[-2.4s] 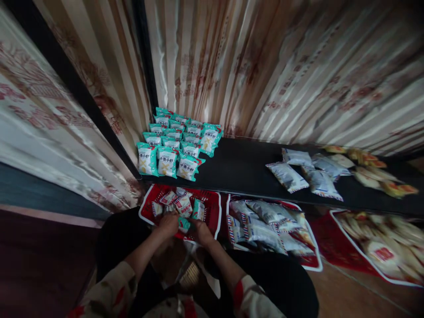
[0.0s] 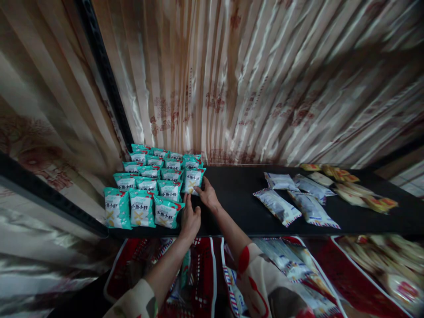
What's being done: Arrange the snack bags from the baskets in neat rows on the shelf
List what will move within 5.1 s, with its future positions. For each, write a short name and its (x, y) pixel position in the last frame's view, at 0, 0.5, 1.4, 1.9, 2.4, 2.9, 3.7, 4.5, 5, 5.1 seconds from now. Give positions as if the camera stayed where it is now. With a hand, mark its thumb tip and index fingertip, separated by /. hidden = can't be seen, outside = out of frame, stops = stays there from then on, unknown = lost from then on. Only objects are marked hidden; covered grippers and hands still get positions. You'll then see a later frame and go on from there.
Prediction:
teal and white snack bag: (196, 194) (190, 179) (186, 185) stops
teal and white snack bag: (186, 265) (186, 265) (184, 280) (186, 258) (187, 256) (185, 270) (211, 236) (195, 192) stops
left hand: (197, 208)/(190, 193) (197, 208)/(190, 192) (182, 281)/(186, 271) unknown

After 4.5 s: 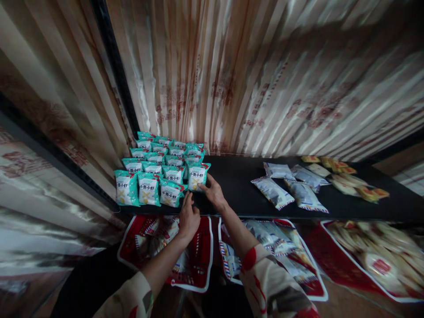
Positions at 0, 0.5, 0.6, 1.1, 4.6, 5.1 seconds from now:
left hand: (194, 209)/(193, 192) (192, 205)/(191, 188) (193, 204)/(191, 187) (193, 211)/(195, 195) (180, 240)/(172, 235) (174, 254)/(166, 249)

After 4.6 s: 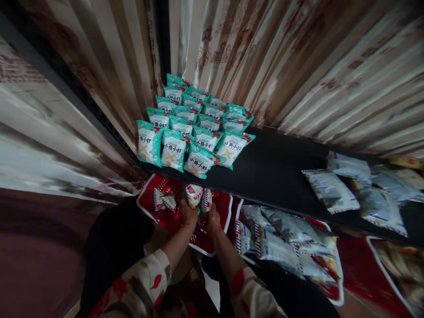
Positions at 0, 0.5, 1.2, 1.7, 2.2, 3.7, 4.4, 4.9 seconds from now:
teal and white snack bag: hidden (190, 213) (196, 220) (211, 226) (233, 208) (226, 163) (224, 162) (221, 161)
left hand: (195, 207)/(188, 200) (189, 219)/(182, 212) (191, 232)/(186, 224) (217, 247)/(210, 223) unknown

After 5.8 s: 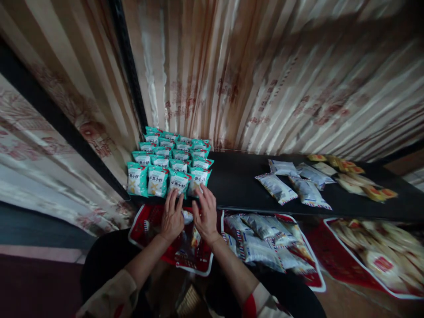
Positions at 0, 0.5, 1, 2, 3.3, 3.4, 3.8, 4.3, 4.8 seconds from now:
left hand: (179, 210)/(184, 194) (157, 206)/(161, 191) (160, 200)/(161, 186) (159, 190)/(149, 178) (178, 194)/(176, 180) stops
right hand: (196, 203)/(196, 189) (176, 201)/(168, 186) (177, 197)/(169, 183) (179, 197)/(168, 183) (184, 196)/(176, 180) (184, 195)/(176, 180) (187, 160)/(182, 155) (181, 156)/(180, 158) (186, 145)/(186, 145)

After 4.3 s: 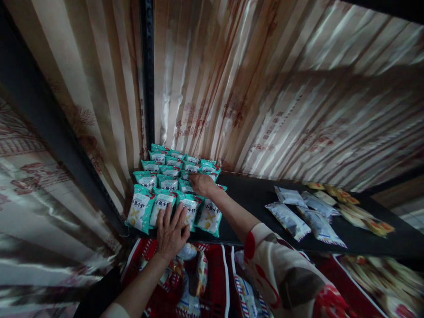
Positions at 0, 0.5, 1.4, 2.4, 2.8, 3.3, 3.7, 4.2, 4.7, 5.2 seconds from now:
left hand: (187, 225)/(187, 208) (189, 226)/(187, 209) (188, 227)/(188, 209) (192, 231)/(195, 217) (198, 238)/(204, 225) (202, 240)/(207, 229) (202, 239)/(207, 228) (202, 255)/(211, 241) (215, 299)/(221, 277) (193, 269)/(190, 247)
right hand: (191, 181)/(189, 183) (197, 168)/(195, 168) (233, 191)/(235, 181) (214, 220)/(222, 207) (214, 212)/(218, 200) (225, 210)/(227, 199) (224, 205)/(224, 195) (236, 219)/(231, 207) (287, 279)/(276, 256) (211, 281)/(201, 262)

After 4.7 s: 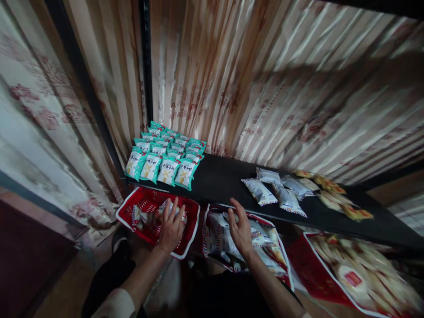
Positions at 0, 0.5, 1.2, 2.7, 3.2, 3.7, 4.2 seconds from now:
left hand: (178, 218)/(184, 205) (163, 193)/(163, 179) (157, 174)/(154, 162) (160, 177)/(160, 166) (157, 177)/(155, 165) (158, 187)/(156, 175) (168, 237)/(173, 230)
right hand: (229, 209)/(229, 199) (175, 202)/(169, 189) (167, 185)/(161, 173) (167, 183)/(163, 172) (166, 185)/(160, 175) (174, 198)/(169, 187) (227, 246)/(219, 238)

